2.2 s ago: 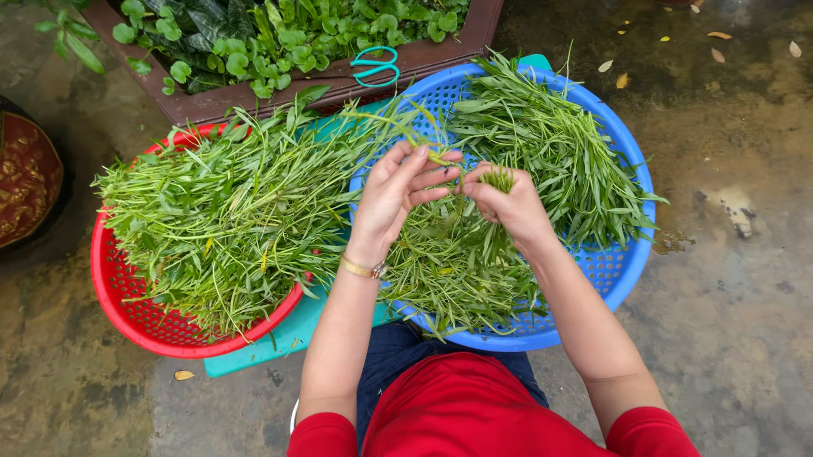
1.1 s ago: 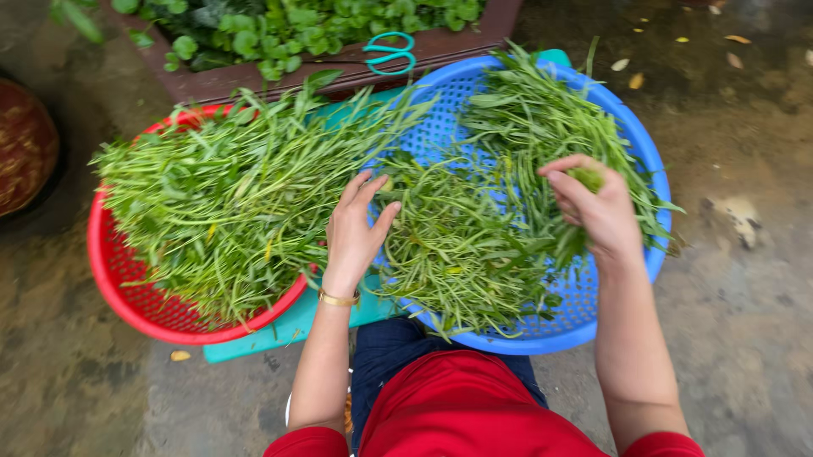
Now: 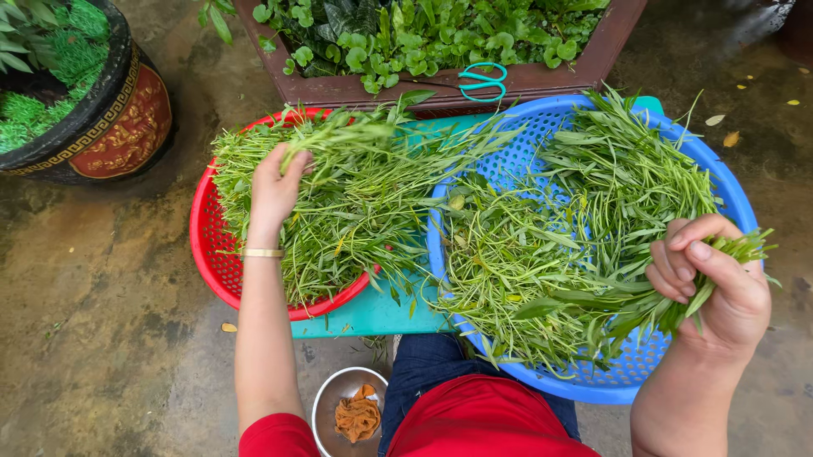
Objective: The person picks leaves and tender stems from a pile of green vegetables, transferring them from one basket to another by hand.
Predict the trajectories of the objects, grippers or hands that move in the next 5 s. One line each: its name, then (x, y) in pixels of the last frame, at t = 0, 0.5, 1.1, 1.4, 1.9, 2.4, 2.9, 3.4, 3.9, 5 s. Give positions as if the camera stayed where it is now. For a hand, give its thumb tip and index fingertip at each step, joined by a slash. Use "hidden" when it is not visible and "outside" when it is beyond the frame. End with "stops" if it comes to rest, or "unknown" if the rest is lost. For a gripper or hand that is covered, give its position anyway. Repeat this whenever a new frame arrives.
bunch of trimmed green shoots: (661, 294) (644, 297) (589, 285) (595, 288) (547, 294) (564, 267) (549, 258) (651, 279) (662, 359) (631, 273)
handful of leafy water spinach stems: (337, 137) (396, 96) (480, 230) (479, 229) (477, 231) (483, 232) (485, 248) (411, 220) (308, 178) (499, 234)
left hand: (309, 159)/(311, 157) (341, 164)/(359, 169) (437, 252)/(449, 253) (431, 246)/(443, 252) (422, 251)/(433, 258) (437, 260)/(449, 262) (443, 267)/(452, 277) (352, 235)/(361, 239) (242, 196)/(246, 176) (442, 229)/(448, 235)
right hand: (706, 249)/(689, 260) (668, 259)/(658, 260) (555, 267)/(555, 257) (561, 270)/(558, 258) (501, 293)/(483, 271) (521, 249)/(521, 242) (494, 235)/(491, 227) (628, 245)/(625, 235) (634, 335)/(640, 324) (602, 251)/(606, 238)

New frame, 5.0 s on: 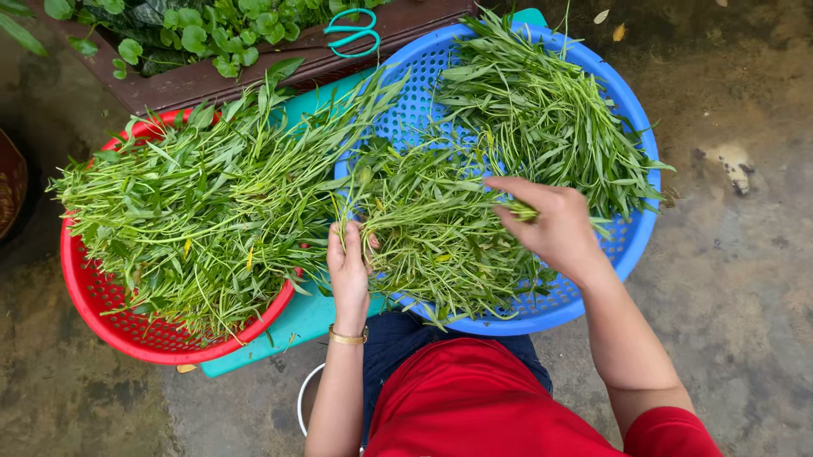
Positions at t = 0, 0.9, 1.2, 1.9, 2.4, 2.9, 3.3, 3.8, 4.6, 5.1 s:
bunch of trimmed green shoots: (533, 218) (456, 228) (514, 192) (459, 203) (442, 238) (443, 232) (436, 224) (657, 116) (603, 144) (603, 153)
handful of leafy water spinach stems: (406, 213) (400, 225) (421, 247) (415, 243) (405, 255) (406, 254) (408, 254) (414, 259) (393, 249) (401, 251)
left hand: (348, 227)/(359, 230) (370, 240)/(377, 244) (364, 253)/(375, 255) (380, 251)/(398, 258) (385, 248)/(404, 250) (383, 249)/(404, 254) (390, 253)/(405, 258) (370, 261)/(372, 253) (354, 255)/(354, 244) (376, 256)/(378, 248)
right hand: (502, 205)/(502, 190) (407, 221)/(405, 214) (491, 155)/(491, 153) (416, 195)/(413, 190) (403, 237)/(394, 230) (399, 237)/(396, 230) (394, 237)/(394, 230) (618, 88)/(612, 87) (562, 111)/(581, 86) (403, 240)/(388, 231)

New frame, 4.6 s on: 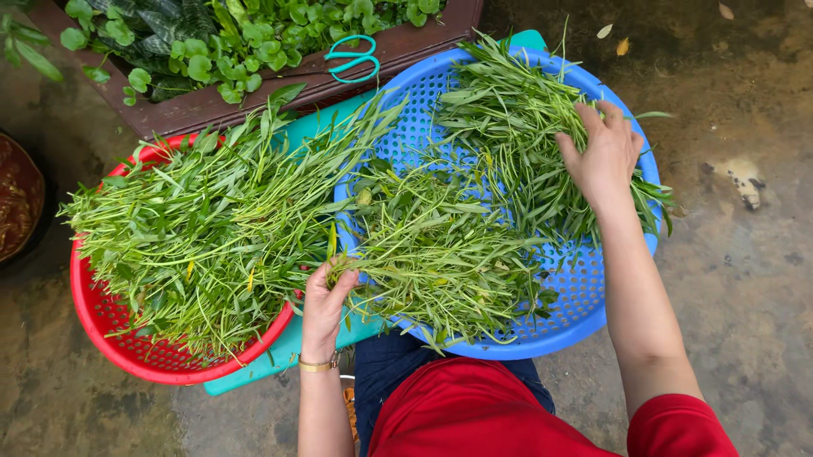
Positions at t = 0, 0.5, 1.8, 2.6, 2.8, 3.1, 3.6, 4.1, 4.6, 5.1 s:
handful of leafy water spinach stems: (394, 267) (401, 271) (406, 262) (352, 246) (352, 232) (379, 207) (388, 226) (401, 208) (416, 241) hidden
small bunch of trimmed green shoots: hidden hidden hidden (450, 238) (456, 225) (490, 200) (455, 220) (477, 203) (567, 246) (503, 261)
left hand: (354, 273)/(354, 262) (377, 275)/(378, 266) (352, 247)/(356, 253) (280, 227)/(290, 225) (278, 215)/(290, 207) (308, 199)/(322, 197) (341, 212)/(346, 217) (378, 221)/(382, 216) (389, 249)/(360, 220) (279, 245)/(276, 231)
right hand: (562, 131)/(581, 106) (401, 263)/(387, 253) (393, 213)/(392, 219) (414, 246)/(407, 244) (403, 227)/(398, 230) (440, 149)/(433, 152) (413, 223)/(418, 217) (447, 200)/(438, 205) (594, 176)/(580, 186) (492, 211)/(487, 220)

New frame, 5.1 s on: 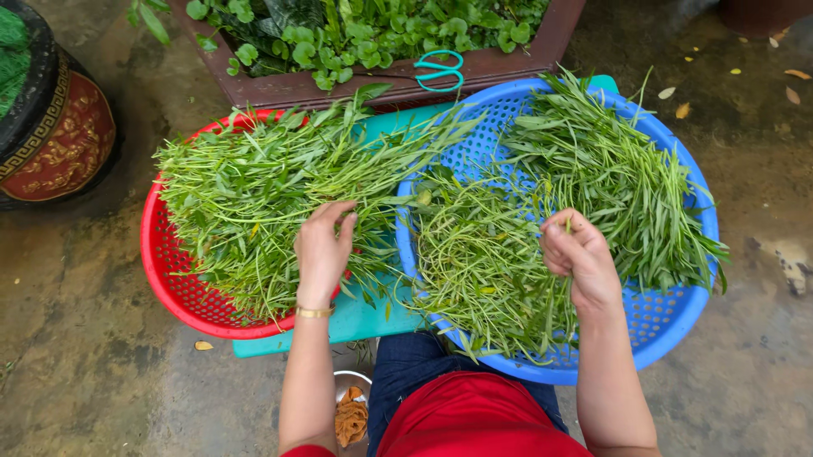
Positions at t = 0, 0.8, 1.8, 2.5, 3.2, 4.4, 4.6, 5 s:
small bunch of trimmed green shoots: (559, 273) (545, 285) (543, 296) (528, 267) (538, 279) (550, 297) (545, 302) (554, 302)
leafy water spinach sprig: (368, 184) (339, 154) (266, 125) (490, 222) (493, 239) (517, 244) (514, 223) (514, 228)
left hand: (346, 215)/(346, 202) (296, 181)/(291, 177) (226, 208)/(216, 190) (447, 253)/(451, 237) (460, 258)/(461, 243) (433, 270)/(434, 263) (438, 272)/(438, 265) (435, 276)/(434, 271)
right hand: (558, 224)/(550, 232) (530, 248)/(535, 249) (520, 262)/(523, 261) (481, 251)/(469, 233) (493, 255)/(485, 241) (501, 283)/(497, 271) (485, 281)/(475, 267) (505, 274)/(500, 262)

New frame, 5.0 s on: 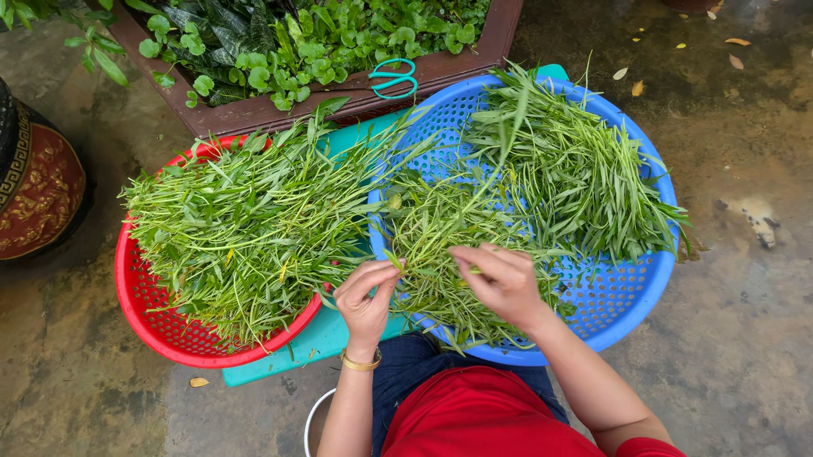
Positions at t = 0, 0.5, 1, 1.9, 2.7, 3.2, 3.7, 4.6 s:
small bunch of trimmed green shoots: (508, 279) (550, 267) (580, 253) (580, 262) (561, 260) (551, 273) (527, 284) (513, 283)
leafy water spinach sprig: (464, 216) (579, 186) hidden hidden hidden hidden hidden hidden
leafy water spinach sprig: hidden hidden hidden hidden hidden hidden (279, 195) (184, 128)
thin green stem piece: hidden hidden hidden (415, 171) (447, 178) hidden hidden hidden
left hand: (399, 273)/(396, 268) (396, 283)/(392, 282) (424, 288)/(428, 276) (408, 181)/(407, 183) (433, 178)/(436, 173) (286, 233)/(289, 220) (272, 205)/(275, 201) (182, 237)/(181, 222)
right hand: (461, 260)/(453, 249) (511, 247)/(501, 231) (561, 227)/(554, 222) (576, 228)/(569, 227) (537, 228)/(534, 223) (524, 242)/(521, 238) (496, 256)/(493, 253) (480, 262)/(476, 257)

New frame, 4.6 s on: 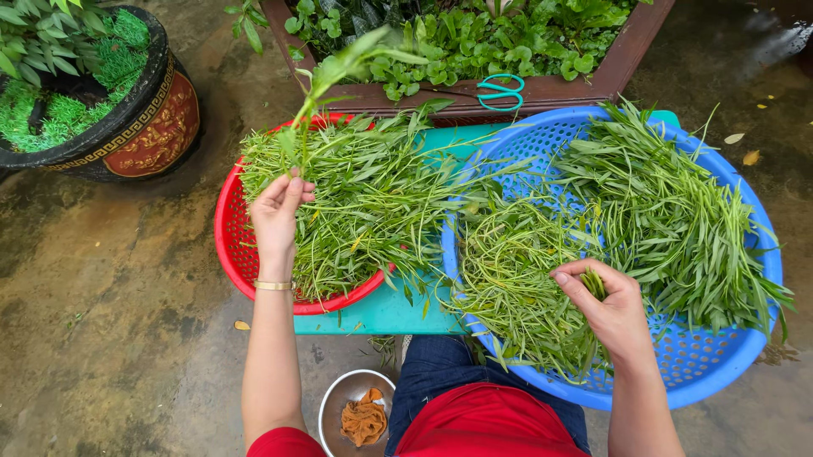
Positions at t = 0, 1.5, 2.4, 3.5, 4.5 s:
small bunch of trimmed green shoots: (589, 307) (627, 285) (650, 273) (724, 275) (596, 284)
leafy water spinach sprig: (328, 89) (555, 190) (522, 230) hidden hidden
left hand: (298, 181)/(300, 168) (499, 253)/(503, 248) (472, 266)/(478, 264) (492, 276)/(480, 232) (440, 247)/(440, 237)
right hand: (560, 277)/(556, 273) (585, 239)/(589, 230) (642, 232)/(639, 229) (731, 236)/(717, 235) (562, 267)/(565, 259)

